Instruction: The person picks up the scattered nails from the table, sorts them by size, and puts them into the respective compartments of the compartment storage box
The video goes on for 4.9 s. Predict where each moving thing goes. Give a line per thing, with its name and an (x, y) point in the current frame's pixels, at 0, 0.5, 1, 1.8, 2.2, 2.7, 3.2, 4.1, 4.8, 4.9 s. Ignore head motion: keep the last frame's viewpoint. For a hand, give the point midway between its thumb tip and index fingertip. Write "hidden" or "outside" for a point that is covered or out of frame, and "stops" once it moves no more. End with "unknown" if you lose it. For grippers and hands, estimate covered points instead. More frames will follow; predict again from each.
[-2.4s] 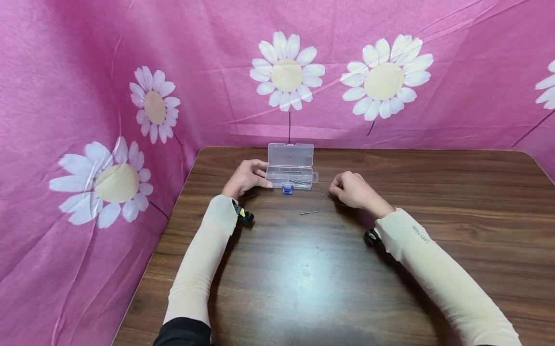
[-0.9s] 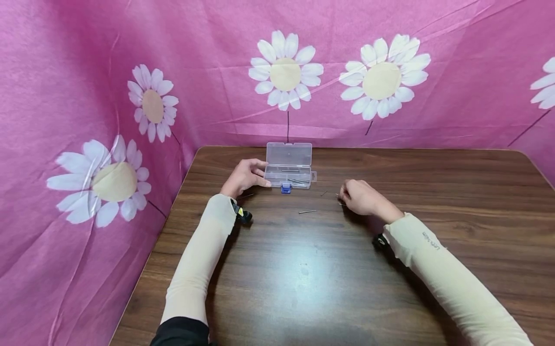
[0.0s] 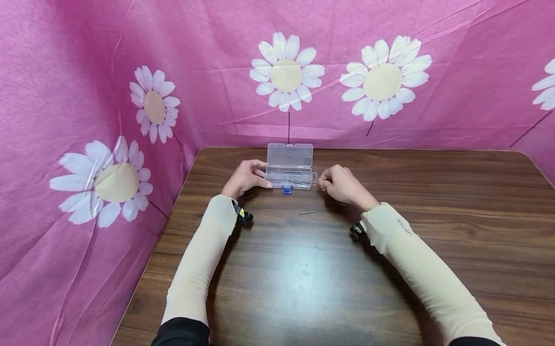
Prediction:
thin metal nail: (313, 185) (296, 181) hidden hidden hidden hidden hidden hidden hidden hidden
small thin nail: (325, 195) (325, 195) (325, 195) (325, 195) (325, 195) (325, 195) (325, 196) (311, 182) (296, 177) (293, 177)
right hand: (328, 185) (308, 181) (293, 177) (298, 173) (316, 180) (330, 191) (340, 195) (322, 181) (306, 178) (303, 178)

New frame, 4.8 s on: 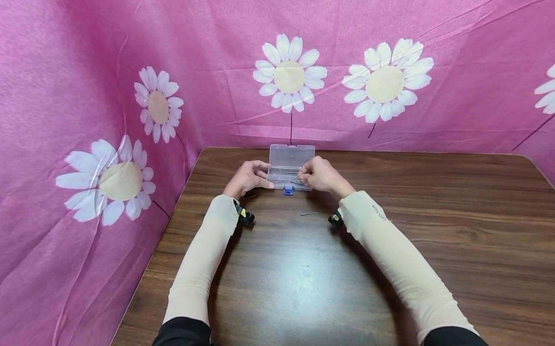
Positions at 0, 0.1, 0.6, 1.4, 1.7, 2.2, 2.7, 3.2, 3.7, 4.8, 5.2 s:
small thin nail: (297, 178) (295, 178) (286, 176) hidden hidden hidden hidden hidden hidden hidden hidden
small dark nail: hidden hidden hidden hidden hidden hidden hidden (340, 210) (340, 210) (334, 203) (317, 192)
right hand: (308, 179) (305, 178) (296, 177) (290, 175) (296, 174) (311, 179) (326, 191) (340, 200) (351, 209) (346, 200) (329, 191)

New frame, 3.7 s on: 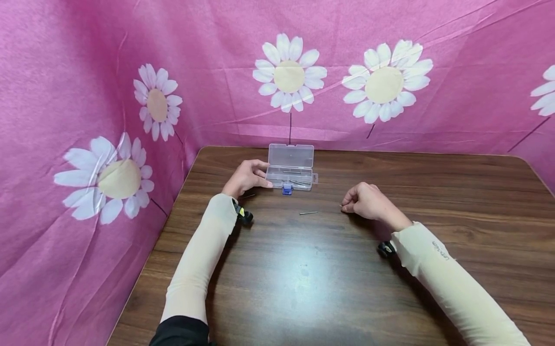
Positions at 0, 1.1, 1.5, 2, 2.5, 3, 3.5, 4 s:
small dark nail: (339, 210) (332, 203) (316, 192) (301, 183) (289, 179) hidden hidden hidden
right hand: (350, 209) (345, 199) (328, 191) (311, 183) (298, 178) (289, 177) (287, 177) (300, 186)

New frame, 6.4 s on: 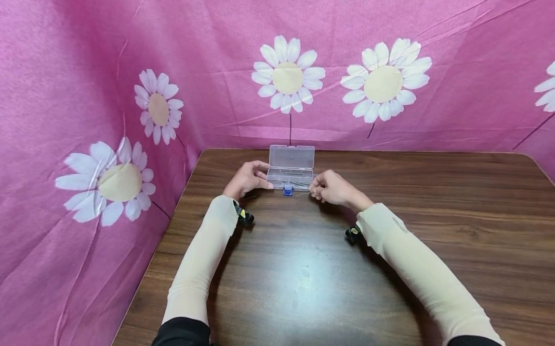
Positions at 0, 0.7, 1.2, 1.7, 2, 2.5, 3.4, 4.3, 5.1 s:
long silver nail: (304, 191) (301, 182) (298, 180) (296, 181) hidden hidden hidden hidden hidden
silver nail: (251, 198) (251, 198) (251, 198) (251, 198) (251, 198) (251, 198) (251, 198) (249, 198) (252, 182)
left hand: (276, 177) (276, 177) (276, 177) (276, 178) (276, 178) (276, 178) (265, 185) (249, 202) (250, 189)
right hand: (319, 193) (315, 180) (311, 178) (309, 178) (316, 173) (318, 175) stops

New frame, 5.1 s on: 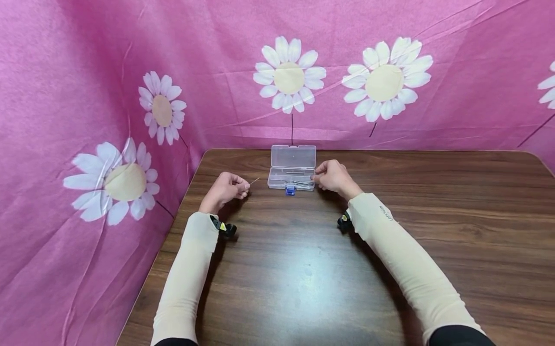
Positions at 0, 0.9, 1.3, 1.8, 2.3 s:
silver nail: (254, 182) (275, 176) (285, 176) (295, 177) hidden
left hand: (252, 188) (275, 179) (284, 179) (294, 177) unknown

